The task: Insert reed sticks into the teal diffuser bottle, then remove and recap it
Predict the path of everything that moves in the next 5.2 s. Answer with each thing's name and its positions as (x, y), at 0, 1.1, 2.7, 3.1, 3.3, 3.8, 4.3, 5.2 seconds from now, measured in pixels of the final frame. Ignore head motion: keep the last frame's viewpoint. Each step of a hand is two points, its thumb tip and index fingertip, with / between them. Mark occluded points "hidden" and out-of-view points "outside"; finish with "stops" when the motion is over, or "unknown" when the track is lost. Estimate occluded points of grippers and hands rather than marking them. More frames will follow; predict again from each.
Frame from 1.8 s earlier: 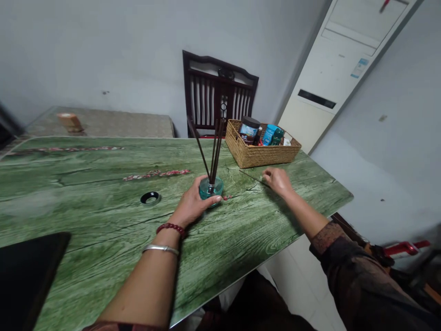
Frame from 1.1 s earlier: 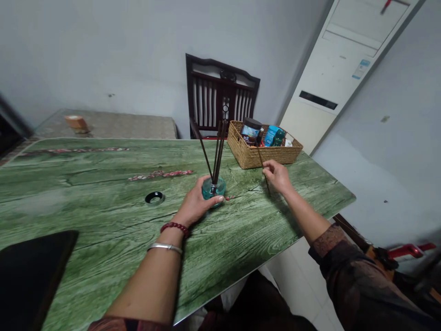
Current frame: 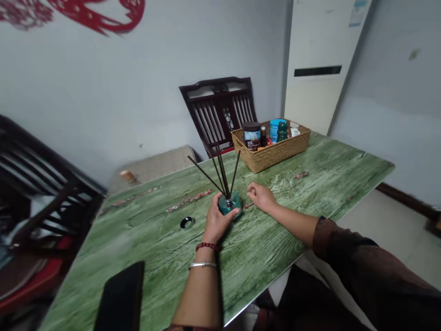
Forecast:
teal glass diffuser bottle: (229, 204) (208, 181) (208, 181) (208, 182) (208, 183) (223, 207) (225, 210) (227, 207)
bunch of dark reed sticks: (220, 173) (194, 153) (194, 153) (194, 155) (194, 156) (215, 174) (216, 174) hidden
left hand: (238, 209)/(224, 194) (198, 186)/(191, 184) (201, 188)/(186, 184) unknown
right hand: (249, 194)/(248, 192) (247, 197)/(246, 194) (228, 193)/(227, 186) (223, 196)/(221, 190) (222, 197)/(221, 190) (218, 197)/(222, 178) (205, 186)/(211, 187) unknown

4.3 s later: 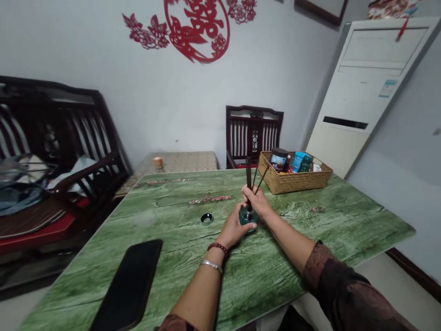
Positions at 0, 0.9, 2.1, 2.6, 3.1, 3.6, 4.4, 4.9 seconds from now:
silver ring cap: (207, 218) (207, 218) (243, 202) (251, 206) (256, 204) stops
bunch of dark reed sticks: (251, 181) hidden (289, 203) stops
left hand: (257, 225)/(249, 205) (256, 224)/(248, 204) (244, 208)/(234, 201) (252, 213)/(245, 203) (254, 213)/(248, 200) (253, 212)/(248, 201) (254, 214)/(253, 200) (252, 209)/(248, 203)

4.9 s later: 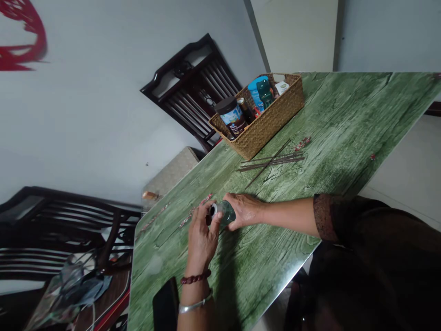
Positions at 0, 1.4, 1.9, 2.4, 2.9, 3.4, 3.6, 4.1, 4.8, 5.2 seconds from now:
left hand: (219, 213)/(216, 204) (224, 217)/(220, 203) (226, 217)/(229, 206) (227, 214)/(222, 210) (210, 237)/(205, 219) (184, 244)/(189, 243) (196, 243)/(202, 243) (185, 259)/(196, 260) (222, 247)/(214, 260) (223, 246)/(214, 259)
right hand: (226, 230)/(224, 206) (226, 231)/(223, 206) (226, 232)/(223, 206) (231, 231)/(224, 206) (234, 228)/(224, 202) (255, 211)/(255, 208) (254, 210)/(258, 209) (246, 189)/(266, 196) (240, 224)/(263, 216) (241, 224)/(264, 217)

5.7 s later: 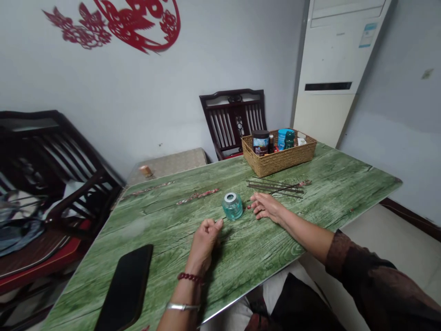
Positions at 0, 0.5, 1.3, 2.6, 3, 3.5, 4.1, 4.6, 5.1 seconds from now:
silver ring cap: (230, 198) (230, 198) (228, 200) (223, 195) (192, 210) (195, 217) stops
dark reed stick: hidden hidden hidden hidden hidden hidden (263, 183) (229, 167) (213, 175)
left hand: (223, 217)/(213, 226) (233, 203)/(230, 188) unknown
right hand: (249, 194)/(250, 201) (229, 218)/(229, 197) (229, 220)/(228, 198) (228, 222)/(228, 200) (228, 222)/(228, 199) (243, 206)/(239, 191) (262, 185)/(261, 186) (227, 163)/(233, 162) (262, 174)/(261, 175)

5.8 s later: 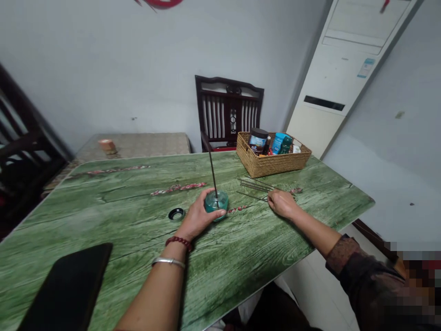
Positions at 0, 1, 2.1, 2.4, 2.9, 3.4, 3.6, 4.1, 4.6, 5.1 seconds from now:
dark reed stick: (263, 200) (220, 166) (223, 167) stops
dark reed stick: hidden hidden (263, 196) (257, 166) (223, 165) (231, 176) stops
dark reed stick: hidden hidden hidden hidden hidden hidden (262, 188) (264, 195) (253, 179) (227, 161)
right hand: (270, 199)/(269, 201) (216, 175)/(222, 174) (268, 194)/(267, 195) (256, 165)/(256, 164) (221, 166)/(225, 165) (264, 183)/(260, 183) (268, 191)/(265, 190) (268, 194)/(268, 195) (252, 173)/(253, 172) (227, 157)/(233, 157)

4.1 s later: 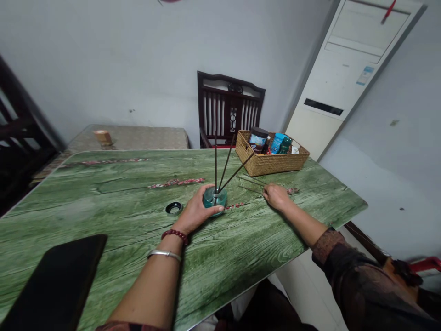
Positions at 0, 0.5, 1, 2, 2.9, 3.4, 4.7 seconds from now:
dark reed stick: (262, 193) (254, 175) (231, 155) (229, 172) stops
dark reed stick: hidden hidden hidden (261, 183) (260, 175) (240, 160) (214, 167)
right hand: (265, 193)/(265, 194) (252, 171)/(252, 170) (229, 153)/(234, 153) (267, 186)/(264, 185) (257, 174)/(258, 172) (228, 171)/(232, 170) (268, 182)/(266, 182)

